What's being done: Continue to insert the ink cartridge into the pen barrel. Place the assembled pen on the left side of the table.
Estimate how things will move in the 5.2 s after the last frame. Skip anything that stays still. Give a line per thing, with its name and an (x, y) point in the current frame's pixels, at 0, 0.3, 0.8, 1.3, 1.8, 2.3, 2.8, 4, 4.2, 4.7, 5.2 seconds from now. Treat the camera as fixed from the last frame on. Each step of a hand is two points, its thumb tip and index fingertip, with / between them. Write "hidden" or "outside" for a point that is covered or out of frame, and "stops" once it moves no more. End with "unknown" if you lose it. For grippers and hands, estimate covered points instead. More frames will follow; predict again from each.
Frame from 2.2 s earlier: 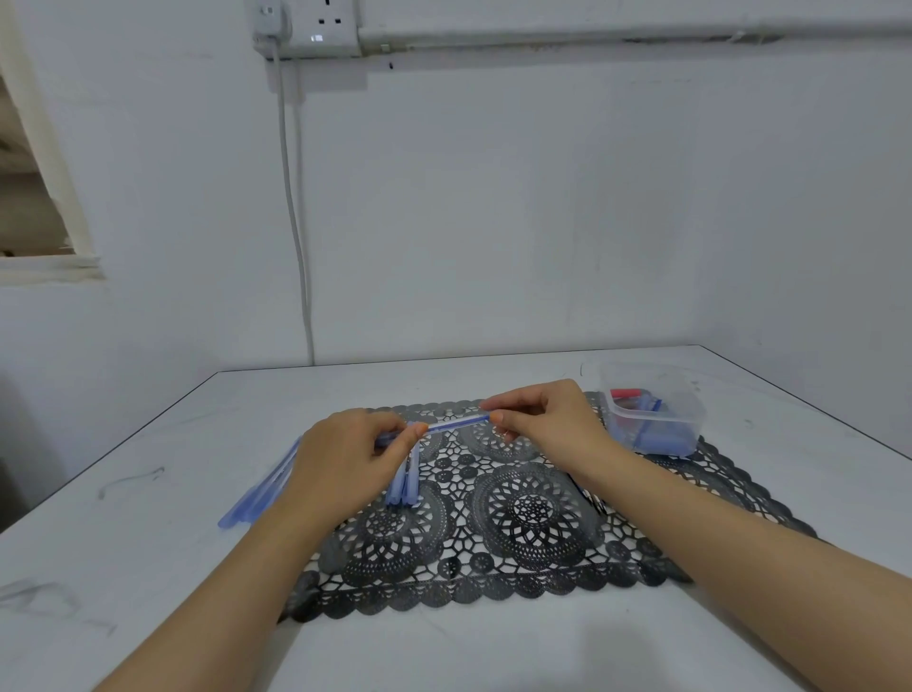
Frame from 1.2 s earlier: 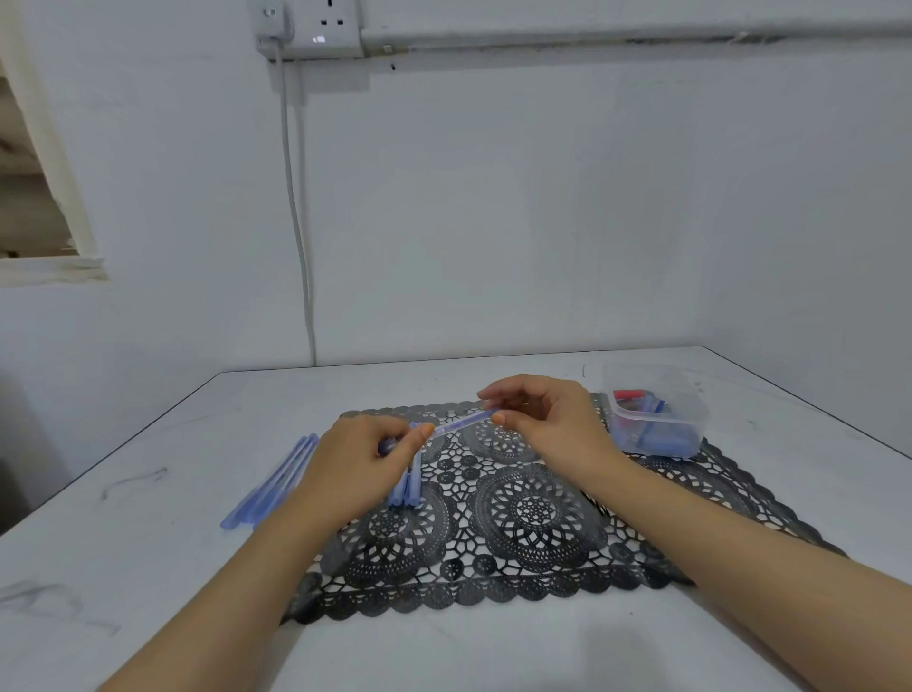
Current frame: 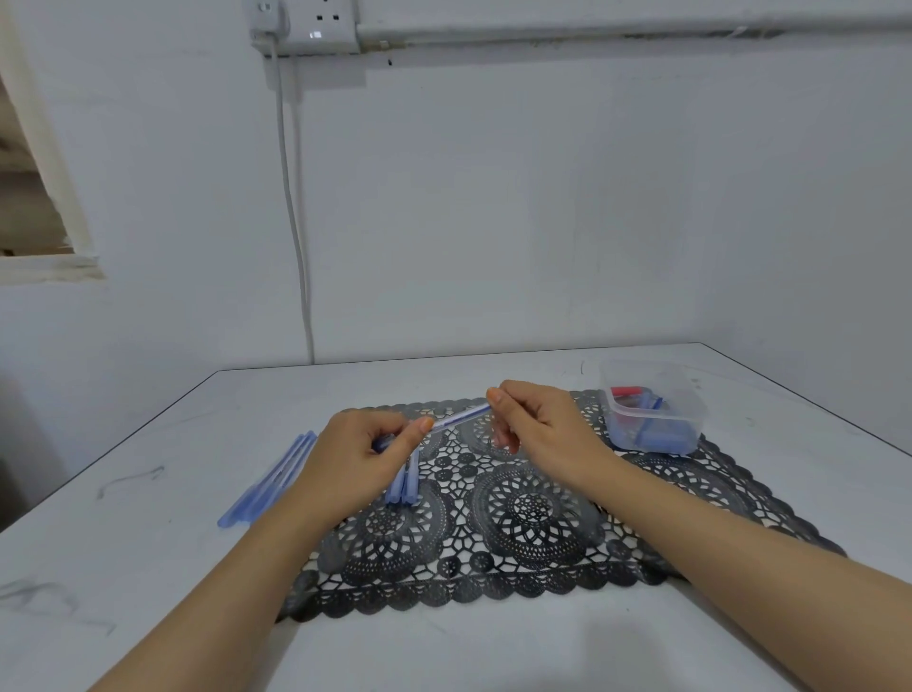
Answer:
translucent blue pen: (437, 425) (439, 428) (437, 423) (389, 409) (344, 448) (367, 470) (351, 475) hidden hidden (350, 469) hidden
translucent blue pen: (412, 471) (412, 471) (412, 471) (412, 471) (412, 471) (412, 471) (412, 471) (452, 479) (450, 456) (487, 425) (470, 443)
left hand: (429, 418)/(386, 460) (431, 423)/(390, 464) (431, 421)/(407, 453) (378, 401)/(381, 402) (356, 444)/(347, 454) (379, 455)/(363, 465) (350, 460)/(357, 457) (362, 450)/(355, 420) (369, 434)/(361, 404) (484, 447)/(487, 445) (472, 445)/(474, 445)
right hand: (490, 390)/(497, 431) (488, 389)/(498, 430) (490, 394)/(507, 428) (460, 450)/(460, 435) (450, 490)/(458, 440) (453, 490)/(458, 440) (452, 486)/(454, 450) (426, 446)/(427, 428) (444, 421)/(439, 361) (507, 419)/(521, 403) (500, 435)/(497, 424)

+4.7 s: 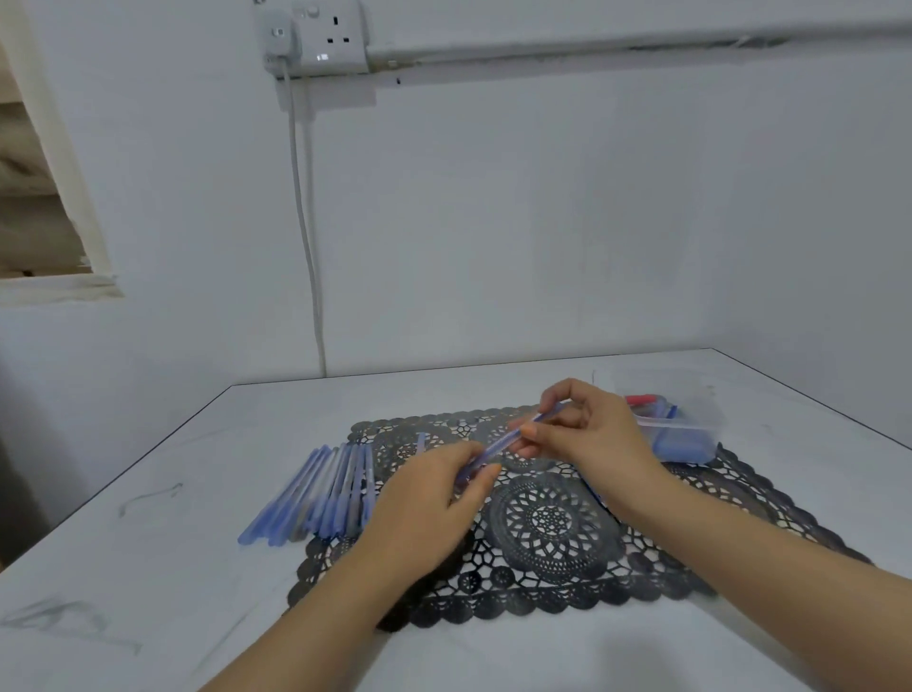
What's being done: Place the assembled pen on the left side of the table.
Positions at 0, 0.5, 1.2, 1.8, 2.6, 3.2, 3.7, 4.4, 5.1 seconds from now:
translucent blue pen: (506, 439) (486, 457) (485, 469) (479, 477) (466, 472) (459, 469) (458, 468) (445, 453) (450, 461)
small blue pen end cap: hidden hidden hidden (533, 469) (526, 461) hidden hidden (583, 457) (559, 485)
blue ink cartridge: hidden hidden hidden hidden hidden (503, 463) (501, 462) (496, 440) (501, 448)
left hand: (502, 461)/(504, 458) (490, 459)/(491, 458) (479, 463)/(453, 498) (477, 470)/(448, 490) (462, 464)/(447, 490) (453, 465)/(441, 489) (457, 461)/(445, 490) (442, 448)/(438, 472) (447, 454)/(441, 486)
right hand: (523, 432)/(537, 416) (517, 449)/(513, 437) (513, 462)/(515, 453) (515, 464)/(493, 437) (516, 465)/(501, 444) (523, 462)/(501, 451) (533, 455)/(507, 438) (526, 445)/(530, 438) (514, 514)/(518, 497)

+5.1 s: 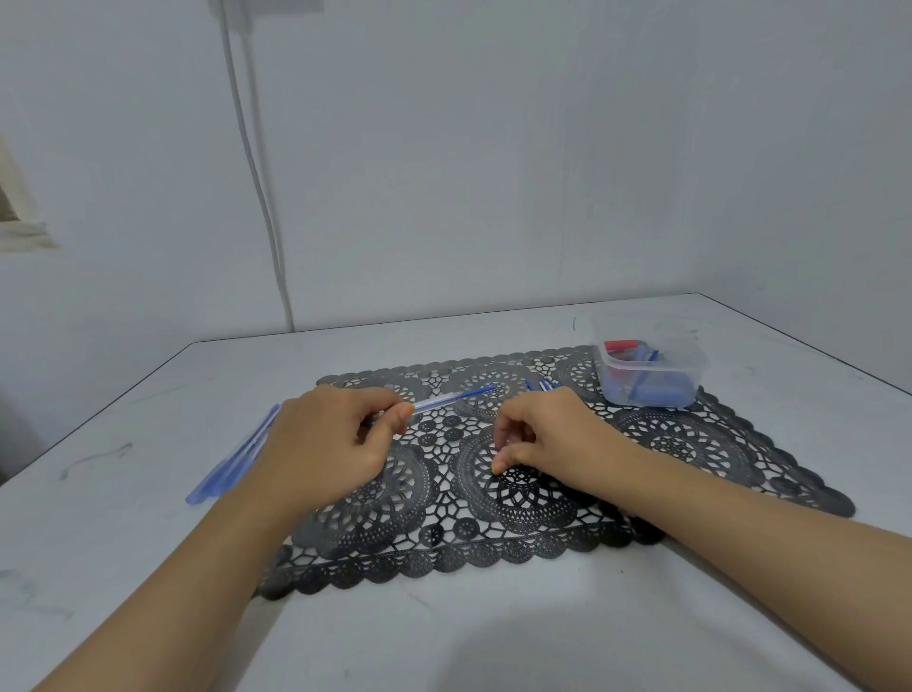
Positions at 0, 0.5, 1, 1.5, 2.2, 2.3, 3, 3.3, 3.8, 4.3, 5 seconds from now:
small blue pen end cap: (529, 433) (512, 453) stops
blue ink cartridge: (465, 394) (465, 395) (445, 408) (467, 410) (571, 415) stops
left hand: (405, 402)/(401, 437) (405, 402)/(400, 433) (405, 411)/(388, 431) (417, 408)/(395, 437) (418, 400)/(398, 438) (418, 403)/(399, 443) (419, 400)/(399, 441) (419, 405)/(396, 448) (417, 405)/(398, 441) (418, 407)/(397, 447) (427, 401)/(402, 446)
right hand: (483, 464)/(487, 447) (483, 412)/(491, 423) (492, 422)/(451, 386) (526, 423)/(476, 391) (575, 383)/(549, 389) (566, 382)/(544, 389) (566, 367)/(540, 372) (671, 323)/(646, 321) (621, 372)/(636, 358) (640, 382)/(635, 366) (626, 311)/(624, 318)

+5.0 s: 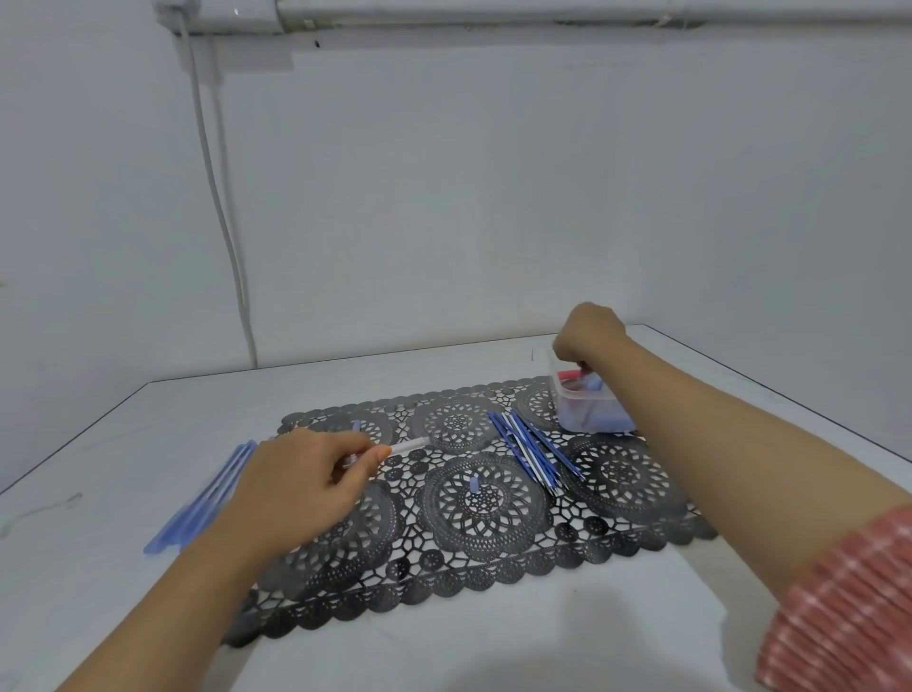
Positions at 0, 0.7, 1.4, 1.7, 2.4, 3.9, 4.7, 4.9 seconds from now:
translucent blue pen: (383, 451) (380, 451) (381, 449) (382, 449) (393, 454) (383, 451) (403, 467) (398, 457)
blue ink cartridge: (584, 371) (466, 450) hidden hidden hidden (429, 445) (430, 463) (430, 452)
left hand: (393, 438)/(370, 482) (382, 440)/(361, 482) (383, 444)/(359, 482) (380, 448)/(360, 479) (391, 453)/(380, 472) (377, 451)/(363, 484) (405, 461)/(396, 478) (396, 455)/(382, 476)
right hand: (575, 346)/(573, 353) (471, 445)/(461, 431) (486, 437)/(423, 413) (487, 443)/(425, 415) (478, 449)/(430, 426) (490, 448)/(435, 414) (446, 461)/(439, 456) (440, 460)/(432, 442)

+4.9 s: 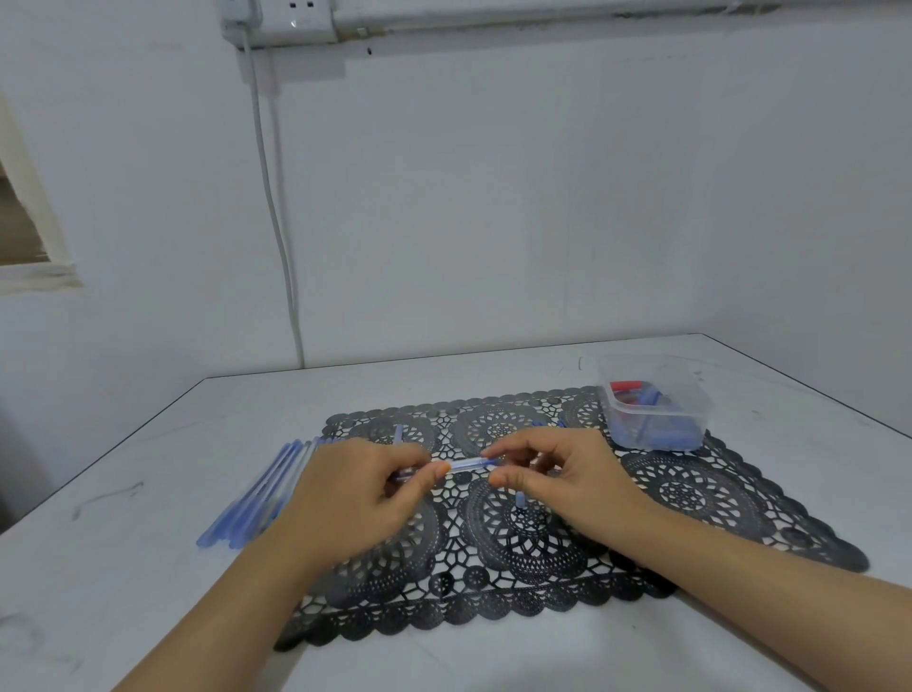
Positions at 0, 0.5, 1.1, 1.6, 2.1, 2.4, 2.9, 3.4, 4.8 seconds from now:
translucent blue pen: (443, 467) (426, 452) (438, 462) (446, 469) (447, 474) (447, 479) (447, 471) stops
small blue pen end cap: (520, 499) (517, 492) (499, 459) (492, 463) (493, 468) (495, 467) (498, 467) stops
blue ink cartridge: (476, 464) (459, 446) (467, 458) (471, 466) hidden hidden hidden hidden hidden
left hand: (442, 465)/(425, 486) (427, 453)/(408, 487) (438, 462)/(419, 489) (445, 466)/(428, 484) stops
right hand: (486, 472)/(478, 454) (498, 501)/(489, 491) (502, 461)/(480, 447) (493, 464)/(472, 448) (503, 462)/(475, 448) (499, 471)/(473, 462) (494, 463)/(484, 438) (491, 466)/(491, 453) (491, 466)/(491, 461)

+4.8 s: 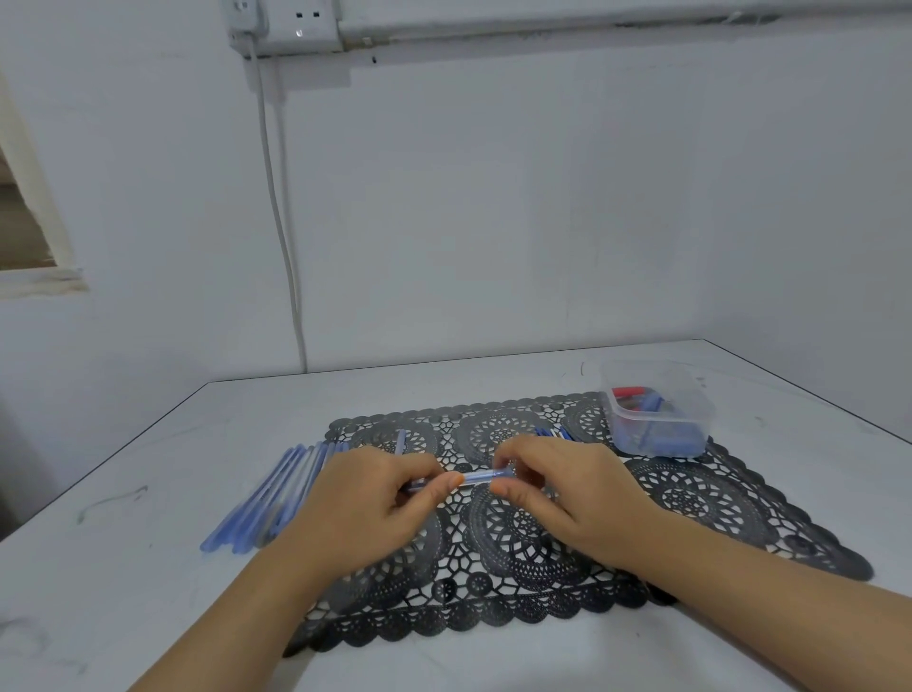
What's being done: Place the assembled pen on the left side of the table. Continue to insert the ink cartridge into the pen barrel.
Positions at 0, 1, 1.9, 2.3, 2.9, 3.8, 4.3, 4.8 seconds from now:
translucent blue pen: (457, 478) (389, 428) (335, 482) (335, 491) (335, 491) hidden hidden hidden
translucent blue pen: (400, 442) (400, 442) (400, 442) (400, 442) (400, 442) (405, 481) (413, 436) (450, 464)
small blue pen end cap: (506, 472) (430, 398) (338, 430) hidden hidden hidden hidden hidden
left hand: (456, 472)/(442, 500) (394, 426)/(399, 427) (336, 469)/(320, 483) (379, 462)/(352, 446) (355, 470)/(353, 447) (361, 437)/(362, 434) (418, 441)/(420, 440) (443, 466)/(429, 482)
right hand: (495, 472)/(494, 467) (481, 498)/(465, 438) (469, 548)/(453, 475) (462, 534)/(449, 468) (407, 426)/(410, 436) (391, 430)/(392, 425) (456, 427)/(448, 418) (480, 461)/(471, 473)

